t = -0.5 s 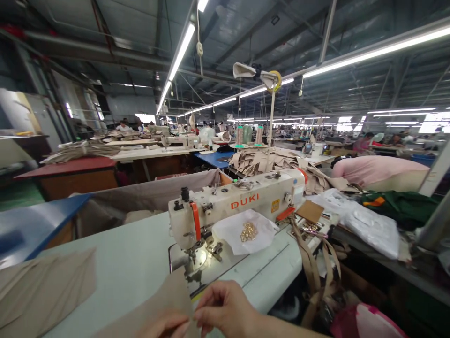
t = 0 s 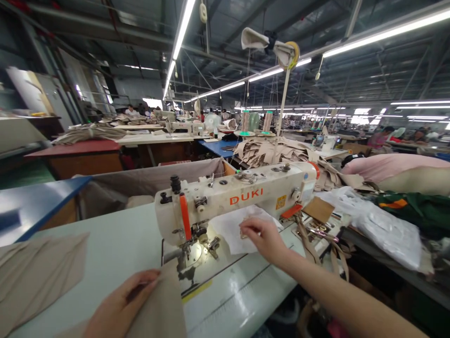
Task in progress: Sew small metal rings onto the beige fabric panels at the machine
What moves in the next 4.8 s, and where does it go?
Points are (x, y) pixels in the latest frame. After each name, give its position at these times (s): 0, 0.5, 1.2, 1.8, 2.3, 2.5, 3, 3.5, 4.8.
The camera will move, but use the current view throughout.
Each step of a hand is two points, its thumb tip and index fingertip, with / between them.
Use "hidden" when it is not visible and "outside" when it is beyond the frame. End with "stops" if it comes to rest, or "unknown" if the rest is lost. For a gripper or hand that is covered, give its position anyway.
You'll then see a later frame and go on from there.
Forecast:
beige fabric panel: (151, 317) (156, 320) outside outside stops
small gold metal ring: hidden hidden hidden (174, 282) (173, 284) (172, 290) (168, 293) (166, 301) (170, 295)
small beige fabric tab: hidden hidden hidden (169, 286) (168, 290) (166, 292) (160, 299) (162, 309) (167, 297)
left hand: (154, 281)/(159, 281) (162, 282)/(164, 285) (160, 282)/(166, 281) (164, 294)/(165, 303) (168, 293)/(167, 304) (169, 296)/(170, 307) (159, 284)/(167, 290) (168, 304)/(163, 306) (169, 297)/(160, 301)
right hand: (243, 233)/(237, 233) (239, 226)/(241, 220) (240, 240)/(238, 237) (175, 285)/(176, 281) (180, 286)/(175, 286) (177, 289)/(171, 296) (168, 294)/(175, 288) (164, 304)/(170, 299) (174, 298)/(175, 299)

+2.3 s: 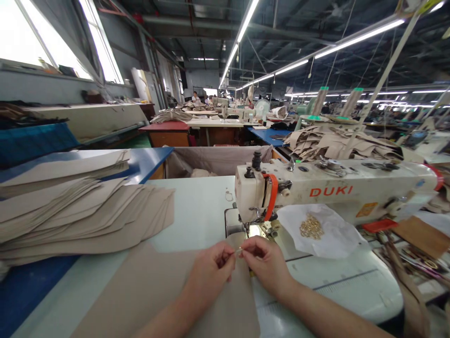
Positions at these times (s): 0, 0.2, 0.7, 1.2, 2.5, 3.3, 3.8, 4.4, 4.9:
beige fabric panel: (172, 296) (172, 296) (172, 296) (172, 296) (172, 296) (172, 296) (179, 298) (177, 308) (178, 309)
small gold metal ring: (240, 251) (240, 255) (240, 258) (238, 264) (240, 260) (240, 260) (238, 252) hidden hidden
small beige fabric tab: (236, 253) (236, 255) (234, 259) (236, 269) (237, 260) (237, 261) (242, 251) hidden hidden
left hand: (236, 256)/(235, 265) (237, 259)/(237, 269) (235, 247)/(237, 254) (241, 267)/(235, 266) (240, 261)/(232, 260) (237, 261)/(232, 262) (230, 271)/(234, 244) (242, 254)/(244, 263) (240, 255)/(244, 262)
right hand: (246, 255)/(242, 253) (245, 257)/(240, 260) (242, 259)/(244, 255) (239, 266)/(241, 263) (243, 263)/(244, 265) (247, 263)/(244, 270) (249, 254)/(245, 256) (247, 255)/(247, 258) (265, 273)/(261, 276)

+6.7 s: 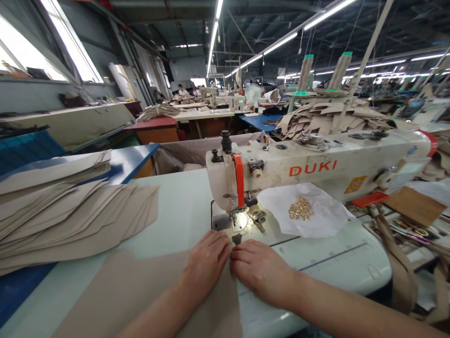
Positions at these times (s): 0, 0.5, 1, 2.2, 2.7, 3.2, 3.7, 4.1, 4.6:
beige fabric panel: (160, 295) (162, 291) (162, 292) (178, 265) (181, 261) (179, 262) (176, 269) (177, 269) (176, 265)
left hand: (228, 243)/(231, 250) (230, 243)/(232, 248) (230, 245)/(232, 250) (232, 224)/(236, 228) (232, 222)/(237, 225) (232, 222)/(236, 225) (231, 223)/(236, 225) (230, 228)/(234, 225) (230, 228)/(234, 225)
right hand: (233, 274)/(233, 274) (232, 272)/(234, 274) (233, 266)/(231, 263) (238, 242)/(238, 241) (239, 239)/(238, 238) (238, 238)/(238, 237) (238, 241)/(238, 240) stops

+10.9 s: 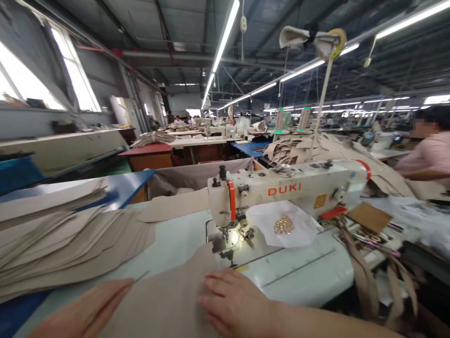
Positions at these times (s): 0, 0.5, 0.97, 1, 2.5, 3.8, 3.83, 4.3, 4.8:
beige fabric panel: (165, 302) (194, 282) hidden hidden (164, 284) stops
small gold metal ring: hidden hidden hidden hidden (218, 259) (207, 263) (208, 263) (210, 262) (212, 261)
small beige fabric tab: hidden hidden hidden hidden (213, 262) (203, 266) (204, 267) (210, 263) (215, 260)
right hand: (208, 321)/(200, 305) (279, 224)/(276, 228) (278, 226)/(275, 233) (278, 226)/(275, 232) (222, 263)/(221, 262) (206, 264)/(213, 262) (207, 264)/(213, 263) unknown

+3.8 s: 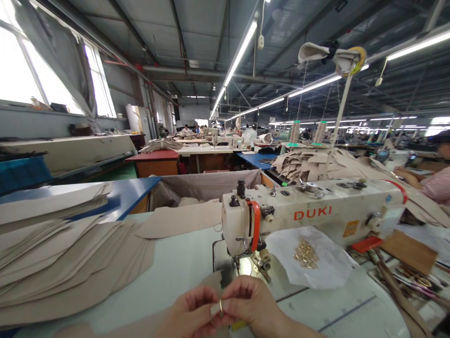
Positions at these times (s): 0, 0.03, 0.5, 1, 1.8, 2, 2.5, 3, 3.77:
beige fabric panel: (158, 326) (158, 326) (158, 326) (158, 326) (158, 326) (158, 326) (158, 326) outside outside
small gold metal ring: (221, 306) (221, 307) (223, 304) (225, 301) (225, 306) (226, 305) (228, 307) (232, 303) hidden
small beige fabric tab: (215, 309) (216, 310) (222, 305) (228, 300) (228, 306) (228, 305) (230, 307) (237, 302) hidden

